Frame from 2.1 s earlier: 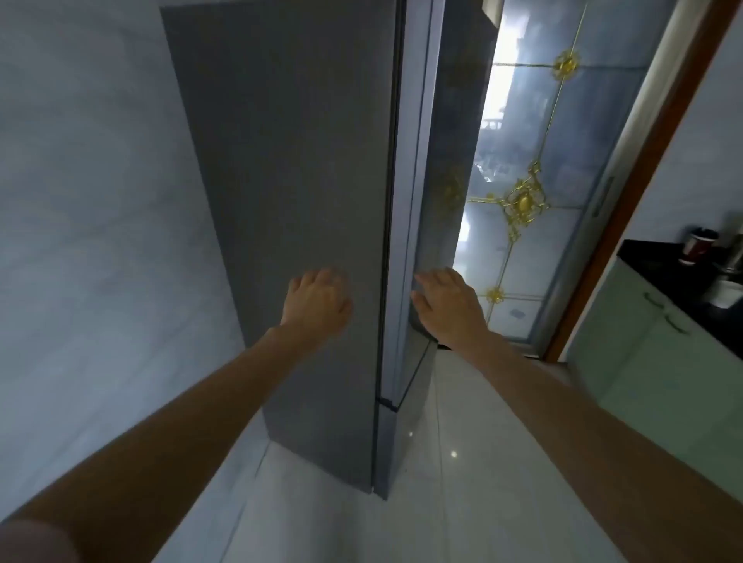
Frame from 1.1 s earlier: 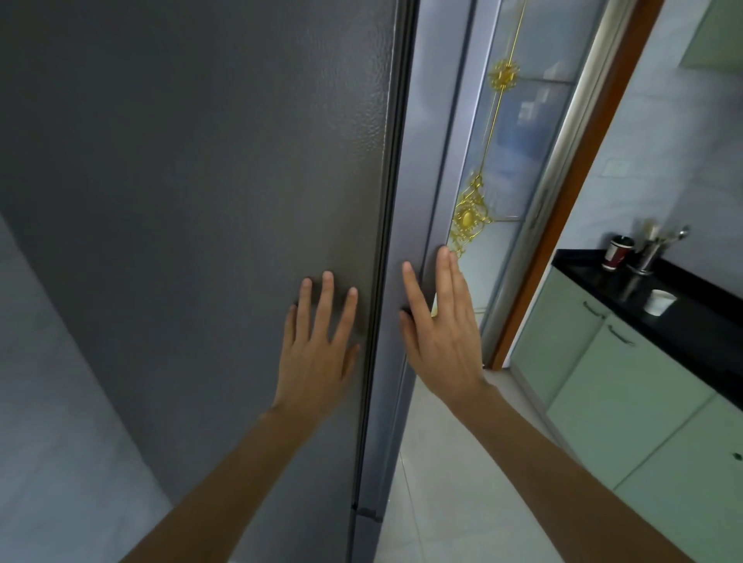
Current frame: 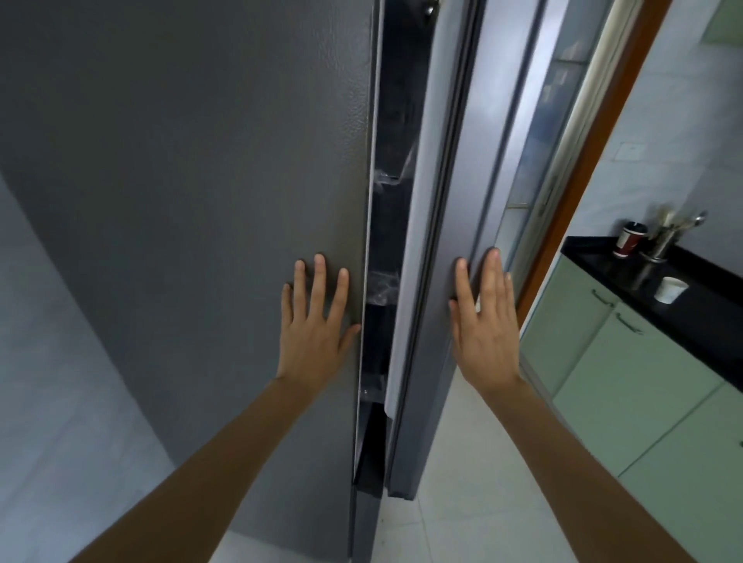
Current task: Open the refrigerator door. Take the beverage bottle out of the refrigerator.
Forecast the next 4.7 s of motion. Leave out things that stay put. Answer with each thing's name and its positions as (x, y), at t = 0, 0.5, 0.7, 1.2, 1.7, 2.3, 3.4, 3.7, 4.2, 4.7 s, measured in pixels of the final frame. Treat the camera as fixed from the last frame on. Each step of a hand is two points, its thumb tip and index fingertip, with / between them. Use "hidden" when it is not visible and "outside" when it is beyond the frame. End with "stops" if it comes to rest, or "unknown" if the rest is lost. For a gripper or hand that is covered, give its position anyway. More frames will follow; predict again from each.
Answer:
grey upper refrigerator door: (459, 221) (492, 240) (505, 236) (558, 217) (552, 202) (531, 186) (478, 185) (432, 207) stops
left hand: (355, 322)/(337, 270) (356, 336)/(344, 280) (396, 366)/(401, 316) (559, 403)/(562, 354) (574, 375)/(583, 338) (588, 334)/(595, 304) (570, 284)/(572, 259) (543, 295)/(535, 280) (469, 353)/(456, 336) (414, 336)/(394, 330)
right hand: (456, 295)/(467, 257) (496, 314)/(551, 263) (544, 311)/(604, 260) (609, 295)/(662, 248) (634, 267)/(680, 231) (629, 241)/(663, 216) (594, 216)/(603, 198) (585, 265)/(581, 255) (516, 323)/(507, 322) (442, 305)/(431, 304)

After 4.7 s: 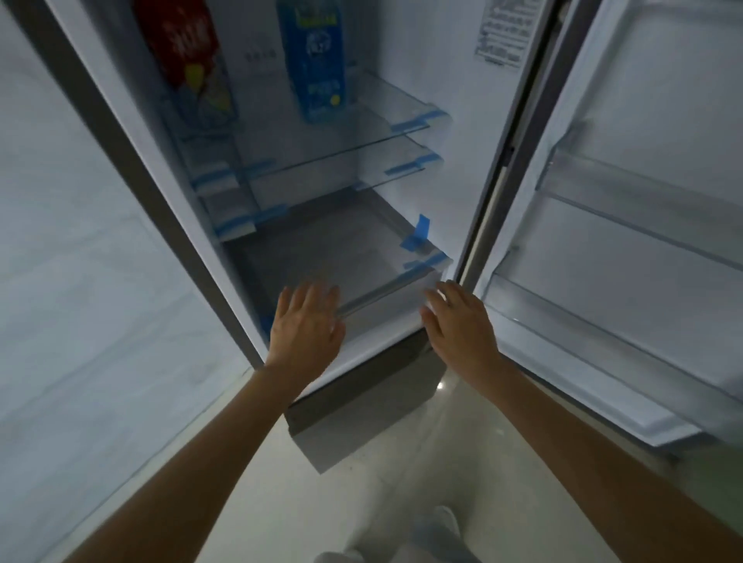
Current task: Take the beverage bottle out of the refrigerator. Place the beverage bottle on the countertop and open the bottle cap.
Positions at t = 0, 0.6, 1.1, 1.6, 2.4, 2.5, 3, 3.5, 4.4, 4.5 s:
blue beverage bottle: (315, 52) (315, 52) (315, 52) (316, 44) (351, 62) (359, 91) (351, 257) (450, 420) outside hidden
teal bottle cap: hidden outside outside outside outside outside (339, 161) (482, 365) hidden hidden
left hand: (339, 317)/(330, 295) (307, 121)/(280, 108) (300, 65)/(270, 23) (311, 51)/outside (350, 72)/(306, 8) (358, 98)/(314, 41) (333, 277)/(298, 221) (429, 449)/(413, 385) outside unknown
right hand: (424, 306)/(428, 297) (405, 89)/(402, 79) (344, 35)/outside (326, 38)/outside (369, 56)/outside (378, 82)/(390, 23) (359, 262)/(384, 207) (462, 449)/(517, 402) unknown

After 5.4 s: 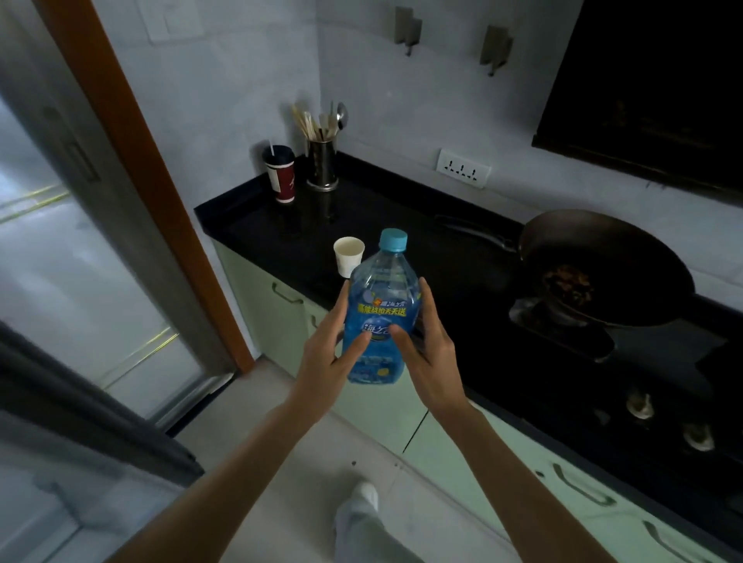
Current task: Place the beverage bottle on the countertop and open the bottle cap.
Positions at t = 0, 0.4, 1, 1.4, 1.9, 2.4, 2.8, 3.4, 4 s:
blue beverage bottle: (382, 316) (390, 253) (400, 258) (399, 266) (399, 266) (395, 255) (396, 260) (398, 267) (396, 266)
teal bottle cap: (394, 240) (398, 198) (416, 219) (420, 242) (414, 254) (409, 235) stops
left hand: (371, 328)/(354, 281) (380, 266)/(369, 228) (389, 269)/(384, 239) (389, 275)/(391, 243) (388, 284)/(392, 250) (394, 267)/(405, 236) (394, 267)/(405, 236) stops
right hand: (393, 322)/(423, 275) (398, 256)/(422, 223) (405, 260)/(432, 241) (401, 276)/(429, 252) (400, 274)/(428, 255) (396, 230)/(413, 231) (398, 239)/(410, 234) (406, 240)/(403, 231) (397, 232)/(414, 233)

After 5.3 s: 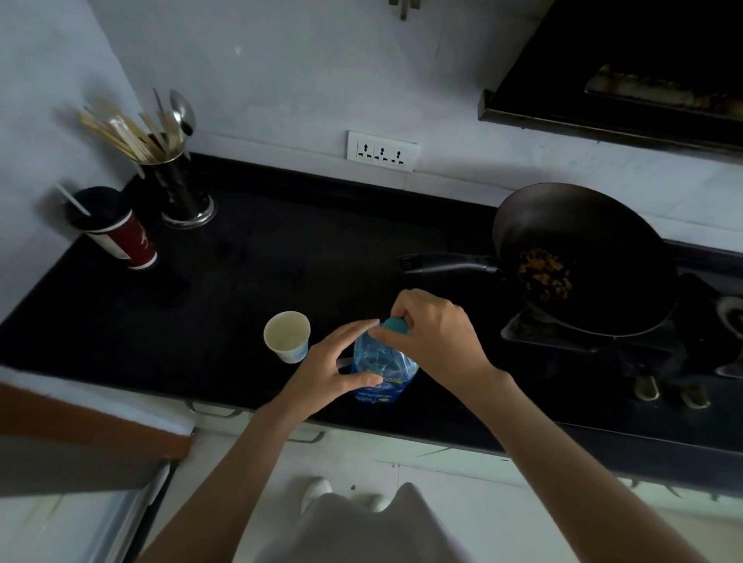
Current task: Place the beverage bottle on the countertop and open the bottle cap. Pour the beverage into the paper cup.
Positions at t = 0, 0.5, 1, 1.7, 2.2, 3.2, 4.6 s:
teal bottle cap: (395, 327) (395, 333) (396, 331) (395, 329) (395, 328) (405, 319) (475, 382)
right hand: (373, 327)/(400, 320) (394, 339)/(376, 327) (386, 335)/(387, 316) (384, 348)/(381, 306) (383, 343)/(381, 303) (392, 329)/(395, 301) (454, 386)/(475, 359)

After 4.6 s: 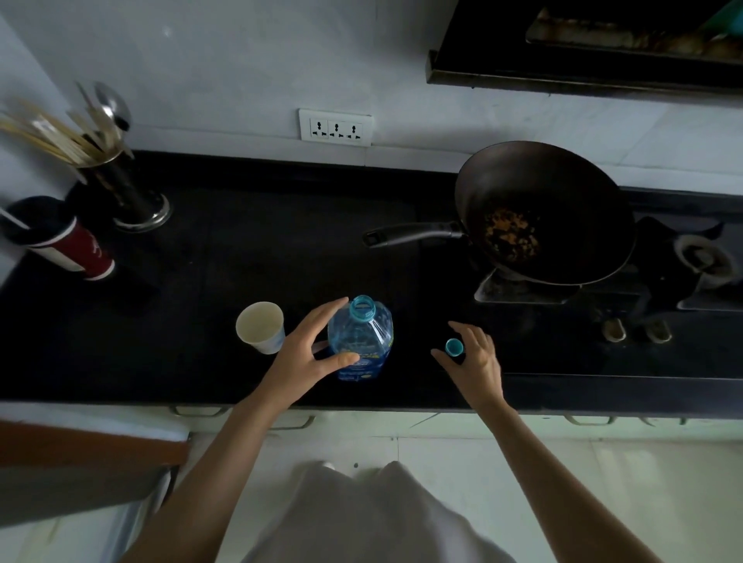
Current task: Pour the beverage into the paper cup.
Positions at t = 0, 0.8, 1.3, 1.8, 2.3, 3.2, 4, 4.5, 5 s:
blue beverage bottle: (361, 340) (359, 337) (353, 318) (340, 363) (330, 372) stops
left hand: (357, 354)/(348, 299) (349, 351)/(329, 302) (330, 328)/(303, 286) (316, 366)/(290, 331) (300, 369)/(283, 343) (298, 369)/(286, 344) (296, 368)/(287, 342) (292, 364)/(285, 340) (292, 362)/(285, 337)
right hand: (433, 353)/(451, 325) (370, 358)/(391, 301) (372, 336)/(382, 275) (346, 376)/(348, 319) (326, 375)/(326, 322) (322, 365)/(317, 315) (317, 363)/(312, 311) stops

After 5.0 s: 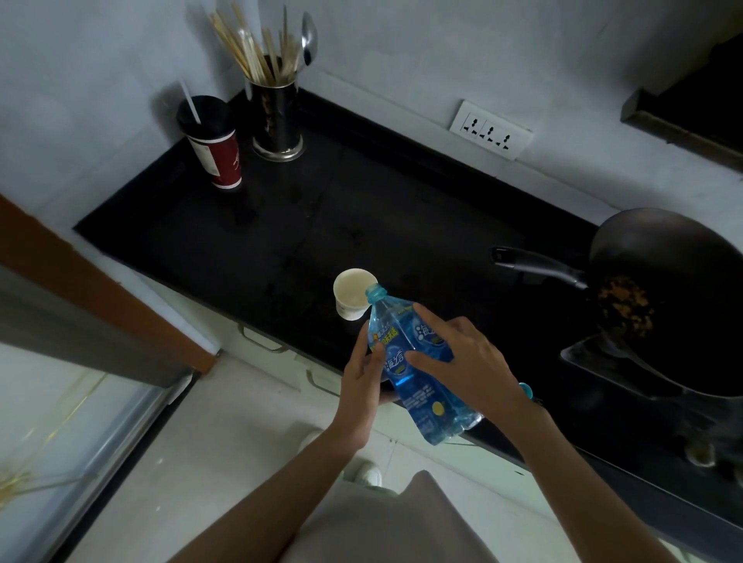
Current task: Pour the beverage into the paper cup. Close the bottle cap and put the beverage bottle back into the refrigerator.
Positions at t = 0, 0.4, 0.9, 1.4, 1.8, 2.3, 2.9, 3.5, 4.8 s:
blue beverage bottle: (417, 368) (420, 366) (419, 366) (419, 341) (452, 342) (465, 350) stops
teal bottle cap: (526, 391) (526, 391) (526, 391) (526, 391) (526, 391) (526, 391) (525, 394) (531, 380) (497, 324)
left hand: (385, 341)/(386, 315) (388, 341)/(389, 314) (386, 341)/(384, 314) (396, 330)/(381, 293) (447, 344)/(437, 297) (453, 363)/(469, 307) stops
right hand: (408, 349)/(420, 296) (412, 345)/(423, 294) (412, 348)/(422, 296) (420, 359)/(447, 295) (449, 376)/(486, 314) (456, 381)/(493, 330) (514, 401)/(535, 379) (524, 390)/(536, 377) (496, 326)/(476, 302)

